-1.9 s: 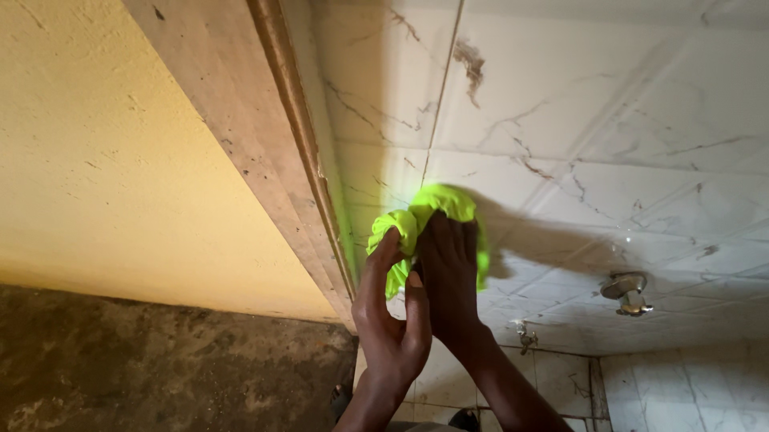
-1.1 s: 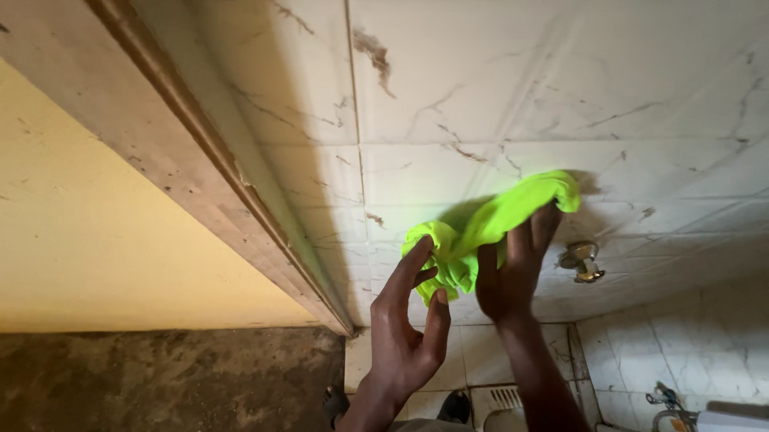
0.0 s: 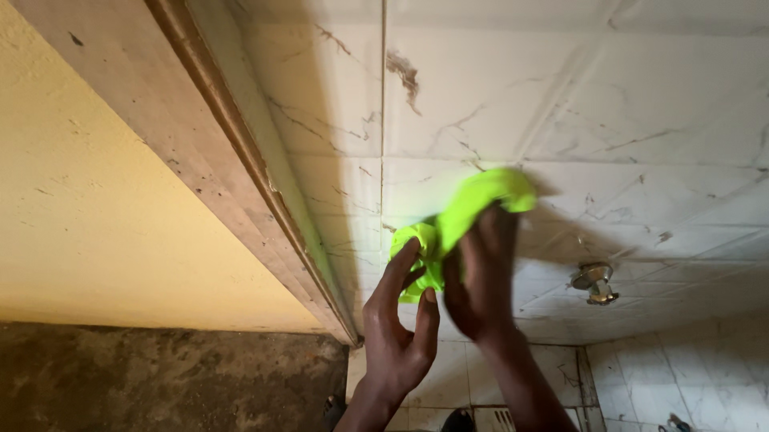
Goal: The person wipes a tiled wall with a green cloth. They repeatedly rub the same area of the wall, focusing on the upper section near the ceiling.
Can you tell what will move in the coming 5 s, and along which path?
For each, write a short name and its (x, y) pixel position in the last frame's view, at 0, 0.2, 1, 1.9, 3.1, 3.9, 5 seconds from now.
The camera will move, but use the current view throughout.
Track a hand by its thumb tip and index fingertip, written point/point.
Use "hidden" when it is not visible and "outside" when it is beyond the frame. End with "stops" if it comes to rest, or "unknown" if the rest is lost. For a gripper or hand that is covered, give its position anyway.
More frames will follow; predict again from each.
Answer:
bright green cloth: (457, 218) (430, 241) (438, 307) (575, 245) (517, 276) (492, 275) (502, 261)
left hand: (427, 287)/(411, 239) (420, 277)/(395, 231) (409, 262)/(413, 250) (501, 352)/(494, 305) (456, 297)/(477, 269) (432, 292)/(448, 265) (472, 305)/(480, 277)
right hand: (443, 240)/(450, 208) (430, 283)/(432, 246) (450, 315)/(450, 294) (609, 284)/(626, 218) (583, 196)/(599, 192) (567, 227)/(577, 222) (549, 203)/(559, 202)

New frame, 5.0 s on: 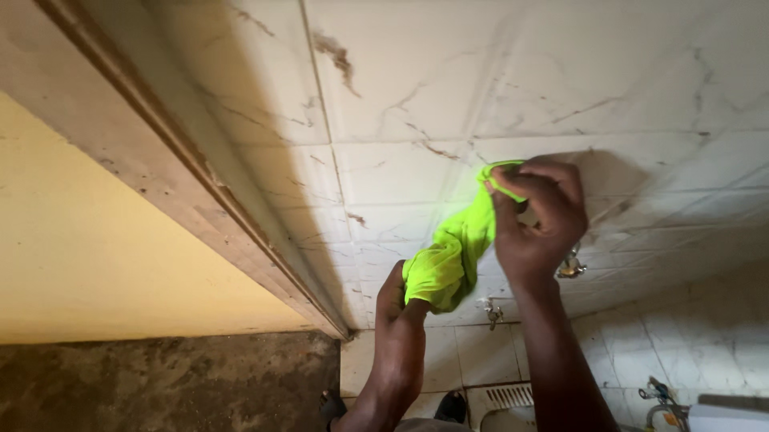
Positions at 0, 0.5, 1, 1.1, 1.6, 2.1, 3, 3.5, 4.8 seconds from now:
bright green cloth: (457, 244) (526, 238) (568, 245) (578, 255) (538, 269) (548, 259) (558, 255) (518, 264) (443, 259)
left hand: (430, 290)/(437, 262) (484, 280)/(500, 259) (521, 288)/(528, 270) (519, 289)/(525, 270) (511, 299)/(510, 266) (526, 293)/(530, 275) (537, 308)/(537, 279) (514, 300)/(518, 287) (445, 294)/(451, 270)
right hand: (500, 182)/(507, 180) (604, 169)/(621, 162) (655, 183)/(686, 177) (667, 190)/(694, 191) (585, 222)/(602, 214) (603, 214)/(622, 204) (606, 194)/(624, 189) (549, 217)/(552, 210) (458, 208)/(465, 206)

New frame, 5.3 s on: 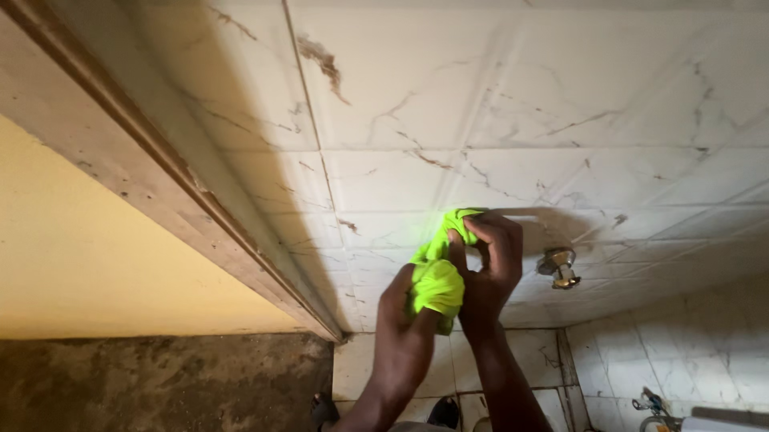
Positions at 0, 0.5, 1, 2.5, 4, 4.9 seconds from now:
bright green cloth: (439, 266) (409, 266) (373, 259) (319, 256) (521, 286) (404, 316)
left hand: (440, 303)/(447, 274) (409, 285)/(418, 268) (375, 279)/(382, 261) (330, 288)/(333, 266) (490, 303)/(494, 289) (357, 337)/(354, 315)
right hand: (459, 231)/(472, 224) (430, 235)/(429, 224) (396, 215)/(398, 205) (315, 198)/(305, 183) (577, 246)/(585, 244) (466, 288)/(468, 290)

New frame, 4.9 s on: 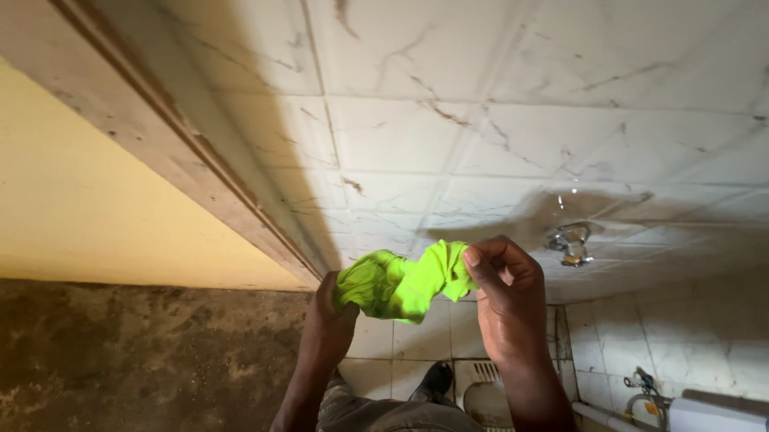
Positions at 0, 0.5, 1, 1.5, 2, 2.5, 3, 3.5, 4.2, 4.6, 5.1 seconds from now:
bright green cloth: (404, 283) (410, 300) (415, 292) (477, 296) (560, 258) (532, 254) (382, 233) (468, 236) (462, 242) (407, 239) (503, 241)
left hand: (355, 302)/(353, 280) (395, 307)/(401, 288) (404, 297)/(416, 284) (472, 323)/(463, 289) (497, 318)/(490, 295) (485, 308)/(475, 291) (371, 269)/(363, 255) (445, 270)/(436, 263) (445, 282)/(434, 270) (401, 268)/(394, 255) (476, 276)/(466, 259)
right hand: (471, 257)/(473, 258) (434, 266)/(437, 268) (436, 272)/(419, 270) (521, 264)/(517, 246) (631, 218)/(645, 205) (603, 212)/(617, 206) (431, 204)/(435, 195) (530, 199)/(531, 199) (516, 204)/(522, 201) (443, 204)/(449, 196) (566, 206)/(576, 205)

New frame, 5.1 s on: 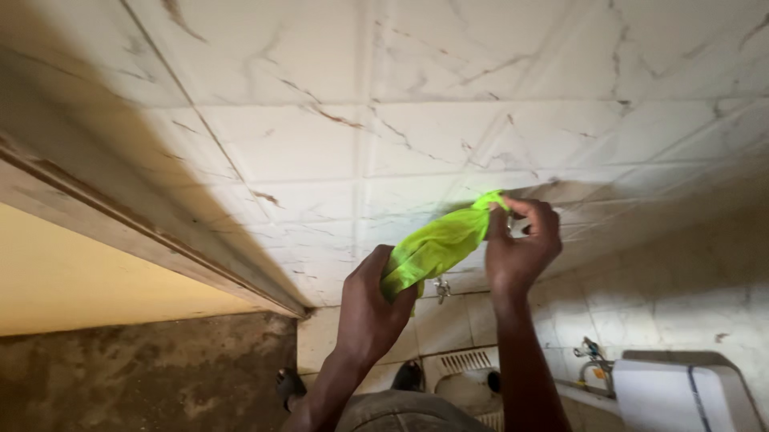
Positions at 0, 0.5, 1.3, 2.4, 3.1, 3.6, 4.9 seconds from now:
bright green cloth: (441, 244) (413, 252) (426, 261) (331, 268) (469, 242) (340, 239) (363, 224)
left hand: (416, 280)/(406, 264) (385, 286)/(376, 273) (401, 296)/(392, 282) (329, 300)/(320, 282) (418, 310)/(409, 283) (324, 303)/(311, 284) (289, 253)/(298, 244)
right hand: (498, 204)/(506, 203) (473, 214)/(482, 214) (481, 222)/(492, 219) (366, 225)/(371, 224) (547, 175)/(554, 180) (381, 169)/(385, 177) (425, 187)/(441, 191)

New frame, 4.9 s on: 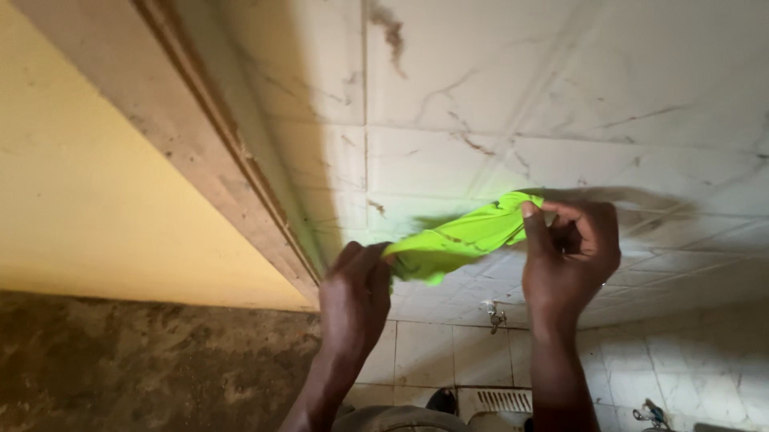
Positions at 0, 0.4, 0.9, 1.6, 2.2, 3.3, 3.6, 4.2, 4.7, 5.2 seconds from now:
bright green cloth: (459, 238) (510, 209) hidden outside outside outside outside outside outside outside
left hand: (382, 257)/(390, 250) (399, 190)/(398, 178) unknown
right hand: (527, 209)/(544, 214) (667, 185)/(698, 186) unknown

